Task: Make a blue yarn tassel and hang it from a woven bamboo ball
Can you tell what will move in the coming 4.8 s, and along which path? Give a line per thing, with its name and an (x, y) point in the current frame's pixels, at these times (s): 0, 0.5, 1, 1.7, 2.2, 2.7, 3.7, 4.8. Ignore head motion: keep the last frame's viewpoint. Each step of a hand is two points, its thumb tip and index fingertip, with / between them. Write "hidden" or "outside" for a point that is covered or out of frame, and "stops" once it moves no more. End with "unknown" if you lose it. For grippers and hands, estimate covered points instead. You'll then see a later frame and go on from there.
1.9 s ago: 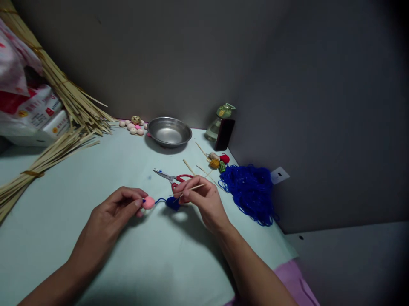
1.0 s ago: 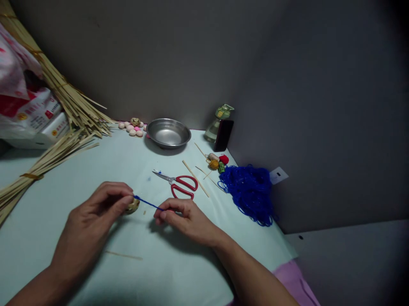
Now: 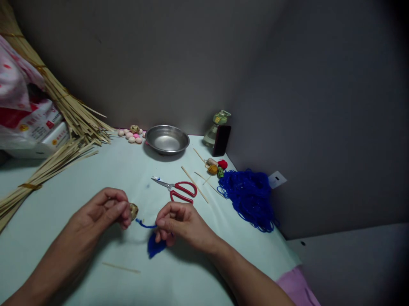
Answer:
blue yarn tassel: (156, 244) (163, 245) (167, 236) (167, 235) (164, 235) (164, 234) (160, 237) (162, 237)
woven bamboo ball: (132, 211) (137, 213) (147, 212) (146, 212) (150, 207) (151, 207) (157, 201) (157, 206)
pink bead: (158, 228) (167, 224) (175, 221) hidden hidden hidden hidden hidden
left hand: (128, 198)/(126, 203) (139, 216)/(137, 203) (144, 206)/(147, 206) (147, 213)/(141, 203) (147, 211)/(143, 201) (142, 213)/(143, 202) (152, 209)/(153, 207) (154, 212)/(152, 213)
right hand: (154, 222)/(157, 224) (164, 206)/(166, 203) (170, 203)/(169, 205) (155, 219)/(153, 214) (157, 216)/(158, 207) (157, 213)/(159, 207) (159, 211)/(155, 210) (154, 218)/(154, 198)

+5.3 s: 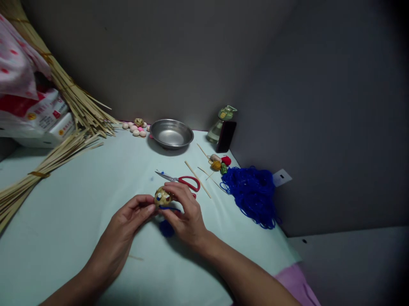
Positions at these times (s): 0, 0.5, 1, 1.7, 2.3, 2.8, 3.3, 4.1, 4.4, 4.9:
left hand: (159, 203)/(155, 200) (161, 206)/(160, 198) (162, 205)/(162, 201) (158, 203)/(157, 215) (160, 205)/(161, 202) (158, 206)/(158, 204) (160, 206)/(162, 200) (158, 206)/(159, 207) (158, 205)/(162, 204) (158, 204)/(159, 203)

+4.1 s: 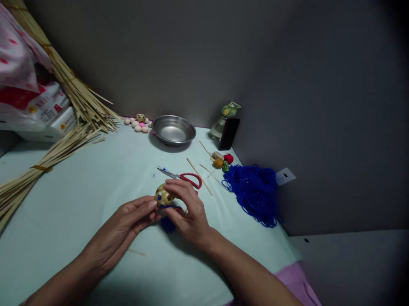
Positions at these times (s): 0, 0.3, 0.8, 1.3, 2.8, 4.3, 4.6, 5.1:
blue yarn tassel: (168, 224) (168, 224) (167, 224) (168, 223) (164, 220) (155, 222) (158, 221) (157, 224)
left hand: (160, 202)/(160, 203) (160, 201)/(163, 200) (160, 200)/(161, 199) (162, 201)/(160, 202) (149, 190)/(146, 199) (160, 215)/(158, 214) (161, 213)/(155, 218) (161, 209)/(162, 213)
right hand: (165, 205)/(163, 187) (163, 206)/(162, 188) (160, 208)/(161, 188) (160, 208)/(162, 190) (171, 202)/(173, 184) (157, 214)/(163, 187) (155, 214)/(161, 187) (169, 212)/(159, 192)

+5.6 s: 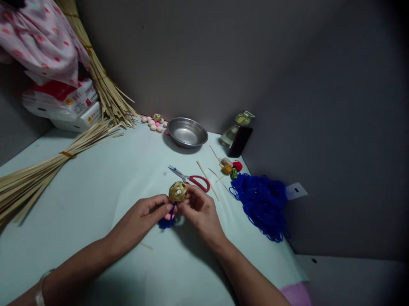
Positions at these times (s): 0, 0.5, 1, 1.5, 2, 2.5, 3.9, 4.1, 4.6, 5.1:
blue yarn tassel: (167, 222) (169, 218) (168, 214) (169, 212) (168, 215) (171, 212) (173, 214) (174, 215) (175, 221) (174, 207)
woven bamboo ball: (178, 192) (179, 192) (173, 197) (171, 195) (168, 204) (165, 213) (164, 217) (163, 218) (165, 224) (173, 222)
pink bead: (169, 216) hidden hidden hidden hidden (175, 208) hidden hidden hidden hidden
left hand: (175, 205)/(173, 217) (173, 207)/(168, 211) (169, 205)/(171, 208) (169, 205)/(177, 206) (169, 205)/(175, 209) (167, 205)/(172, 197) (165, 205)/(175, 210) (165, 206)/(176, 211) (169, 211)/(178, 219) (175, 212)/(175, 212)
right hand: (176, 206)/(177, 188) (174, 209)/(176, 191) (177, 200)/(184, 191) (177, 204)/(179, 197) (170, 208)/(178, 197) (176, 200)/(177, 198) (171, 207)/(172, 206) (170, 210)/(171, 208) (171, 222)/(173, 214) (177, 203)/(180, 204)

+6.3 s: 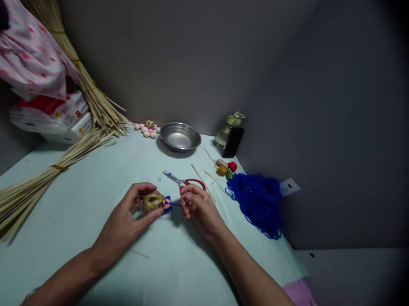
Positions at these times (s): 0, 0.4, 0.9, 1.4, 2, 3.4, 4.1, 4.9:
blue yarn tassel: (167, 207) (145, 215) (162, 208) (174, 199) (177, 203) (140, 204) (146, 200) (147, 199)
woven bamboo ball: (154, 202) (157, 193) (183, 194) (192, 189) (195, 185) (156, 199) (173, 224) (172, 225)
pink bead: (167, 204) (167, 205) (168, 206) (181, 198) (183, 198) hidden (154, 205) (155, 204)
left hand: (161, 205)/(154, 191) (153, 201)/(146, 187) (157, 201)/(155, 193) (154, 198)/(154, 194) (152, 197)/(150, 192) (157, 202)/(156, 190) (171, 229)/(179, 218) (172, 232)/(178, 220)
right hand: (183, 193)/(182, 193) (179, 194)/(178, 194) (177, 206)/(182, 185) (189, 200)/(195, 177) (193, 193)/(199, 174) (181, 201)/(178, 192) (245, 177)/(241, 178) (250, 174)/(243, 172)

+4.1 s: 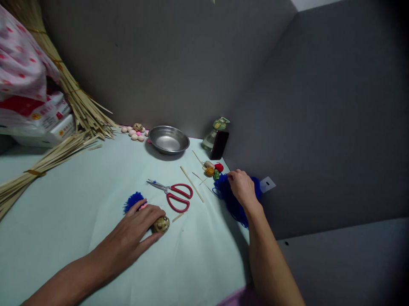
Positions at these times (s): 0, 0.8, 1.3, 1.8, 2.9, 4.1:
bundle of blue yarn: (236, 197) (236, 198) (238, 197) (243, 198) hidden (217, 201)
left hand: (159, 230)/(167, 219) (160, 233)/(167, 220) (161, 232)/(167, 220) (162, 231)/(168, 218) (158, 225)/(164, 214) (152, 220)/(160, 211)
right hand: (230, 177)/(227, 178) (234, 174)/(228, 172) (234, 172)/(232, 173) (253, 172)/(251, 173) unknown

